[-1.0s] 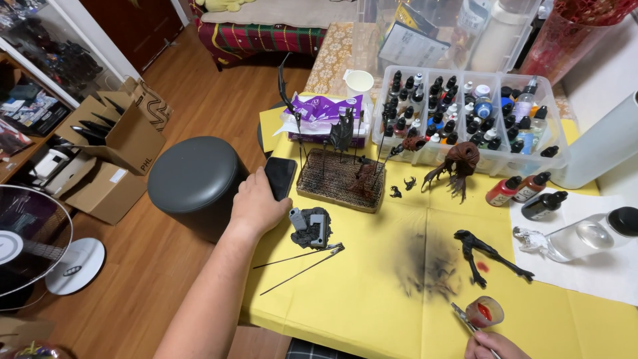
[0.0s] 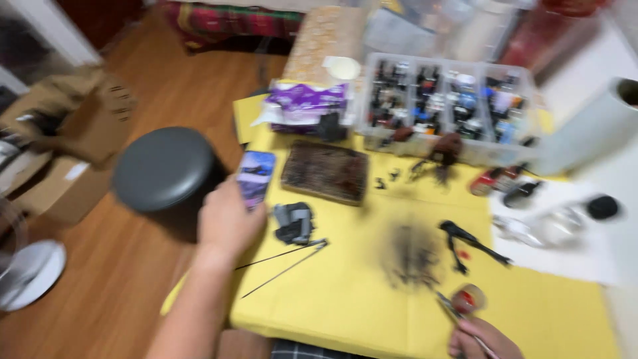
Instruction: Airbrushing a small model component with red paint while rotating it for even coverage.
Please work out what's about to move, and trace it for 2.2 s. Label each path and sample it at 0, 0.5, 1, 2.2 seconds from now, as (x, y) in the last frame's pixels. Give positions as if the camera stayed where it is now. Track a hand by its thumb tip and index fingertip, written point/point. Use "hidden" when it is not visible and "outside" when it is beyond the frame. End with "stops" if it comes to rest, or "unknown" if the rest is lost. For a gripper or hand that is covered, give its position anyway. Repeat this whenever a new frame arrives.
silver airbrush with red paint cup: (464, 313) (467, 322) (466, 336) (467, 326)
left hand: (263, 198)/(251, 193) (360, 305)/(359, 314) (371, 312)/(357, 323) (380, 321)/(360, 325)
right hand: (459, 336)/(454, 326) (459, 339)/(450, 335) (444, 346)/(448, 335) (457, 351)/(453, 351)

